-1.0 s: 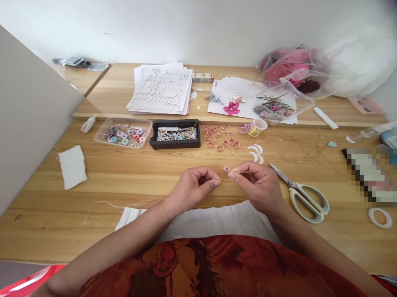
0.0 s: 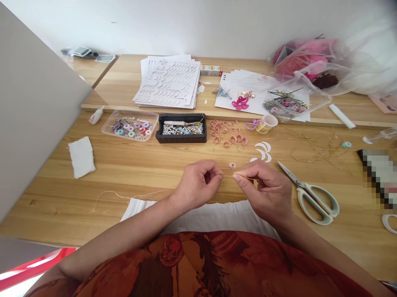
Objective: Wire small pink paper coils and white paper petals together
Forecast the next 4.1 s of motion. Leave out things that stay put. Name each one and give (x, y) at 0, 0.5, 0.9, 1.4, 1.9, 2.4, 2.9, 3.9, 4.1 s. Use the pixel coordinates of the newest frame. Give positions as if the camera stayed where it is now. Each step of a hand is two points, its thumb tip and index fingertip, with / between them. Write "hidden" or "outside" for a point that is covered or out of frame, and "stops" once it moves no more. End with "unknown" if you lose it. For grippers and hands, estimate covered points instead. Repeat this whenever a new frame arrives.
thin gold wire: (232, 175) (243, 171) (240, 171) (238, 168) (232, 172) stops
left hand: (221, 176)/(220, 181) (223, 177)/(222, 182) (223, 175)/(223, 181) (226, 174)/(225, 176) (225, 175)/(225, 177) (224, 172)/(223, 174) (227, 173)/(224, 173) stops
right hand: (236, 175)/(238, 180) (238, 171)/(242, 176) (240, 171)/(243, 176) (237, 169)/(238, 169) (235, 171)/(237, 169) (235, 175)/(235, 172) (243, 174)/(238, 175) (235, 174)/(234, 174) (235, 172)/(235, 174)

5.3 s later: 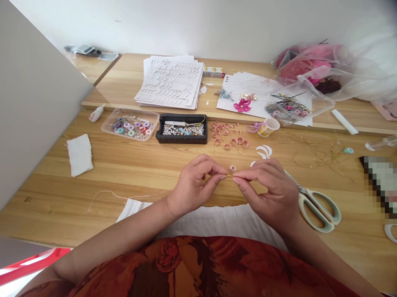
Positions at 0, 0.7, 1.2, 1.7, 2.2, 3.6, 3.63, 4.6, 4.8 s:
left hand: (224, 175)/(226, 176) (226, 178)/(228, 178) (227, 180)/(225, 184) (225, 178)/(224, 180) (223, 181)/(224, 184) (229, 178)/(224, 180) (229, 178)/(224, 180) (228, 177)/(222, 177) (228, 175)/(222, 177)

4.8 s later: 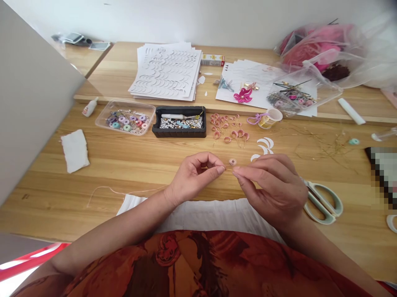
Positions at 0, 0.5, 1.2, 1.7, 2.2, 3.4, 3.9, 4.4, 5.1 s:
thin gold wire: (230, 170) (229, 169) (233, 170) (238, 172) (233, 170) (235, 164) (237, 172) (242, 169) (240, 168)
left hand: (227, 168)/(221, 171) (226, 167)/(221, 169) (227, 169)/(221, 171) (226, 173)/(221, 177) (220, 165)/(217, 170) (228, 171)/(222, 174) (228, 176)/(223, 180) (228, 174)/(224, 176) (226, 169)/(224, 162)
right hand: (240, 170)/(237, 172) (239, 171)/(236, 173) (235, 171)/(236, 171) (237, 170)/(244, 177) (238, 169)/(247, 178) (237, 167)/(238, 168) (231, 173)/(232, 178) (238, 165)/(243, 173) (242, 164)/(246, 174)

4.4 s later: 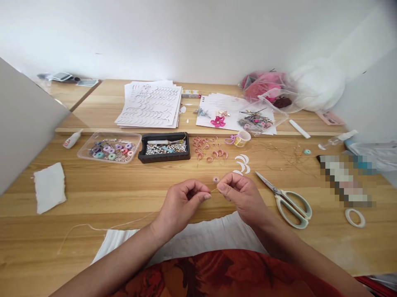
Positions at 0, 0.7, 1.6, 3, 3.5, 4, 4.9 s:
thin gold wire: (221, 186) (220, 186) (223, 185) (216, 190) (214, 190) (201, 181) (200, 179)
white crescent paper petal: (238, 172) (238, 172) (238, 172) (238, 172) (236, 172) (235, 173) (263, 207)
left hand: (210, 192)/(208, 195) (208, 188)/(206, 182) (207, 195)/(205, 200) (211, 197)/(206, 201) (206, 191)/(202, 197) (198, 181)/(195, 184) (197, 180)/(194, 181)
right hand: (217, 183)/(223, 190) (220, 182)/(226, 191) (226, 180)/(229, 184) (216, 186)/(221, 191) (225, 179)/(229, 184) (242, 170)/(240, 169) (281, 222)/(267, 209)

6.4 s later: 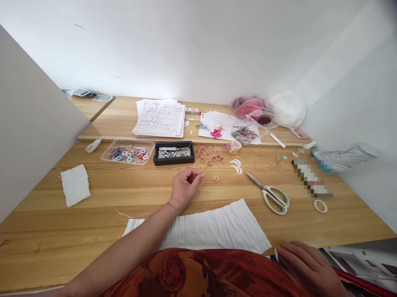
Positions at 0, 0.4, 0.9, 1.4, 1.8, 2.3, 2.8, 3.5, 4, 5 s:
thin gold wire: (204, 174) (204, 174) (206, 176) (192, 167) (197, 166) stops
long pale pink thread: (133, 217) (132, 217) (128, 218) (112, 222) (120, 217) (122, 215) (121, 215) (119, 215) stops
white crescent paper petal: (276, 254) (276, 254) (275, 227) (195, 160) (201, 161) (199, 163) (199, 168) (196, 164) (198, 167) (197, 169)
left hand: (202, 174)/(201, 177) (202, 174)/(201, 177) (203, 174)/(202, 178) (194, 165)/(192, 166) (199, 166)/(197, 167) (200, 167)/(197, 168) (200, 168)/(197, 172) (198, 164)/(195, 172) (200, 167)/(196, 172) (194, 170)/(201, 165)
right hand: (288, 257)/(277, 252) (290, 264)/(278, 253) (275, 226)/(276, 227) (194, 163)/(197, 167) (200, 164)/(201, 164) (199, 165)/(201, 165) (200, 163)/(202, 165) (200, 169)/(199, 161) (201, 164)/(202, 166) (199, 167)/(199, 168)

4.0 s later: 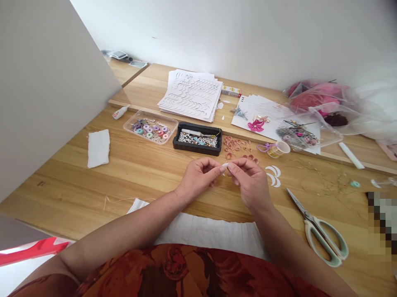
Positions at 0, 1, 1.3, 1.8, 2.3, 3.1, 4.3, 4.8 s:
thin gold wire: (224, 167) (222, 165) (222, 165) (220, 165) (222, 163) (222, 163) (217, 172) (217, 172)
long pale pink thread: (123, 199) (122, 200) (122, 200) (120, 200) (120, 199) (121, 200) (130, 192) (140, 188)
left hand: (228, 167)/(220, 171) (217, 167)/(229, 164) (216, 168)/(226, 163) (213, 166)/(223, 161) (216, 163)/(221, 158) (215, 165)/(223, 166) (224, 166)/(222, 169) (226, 164)/(223, 171)

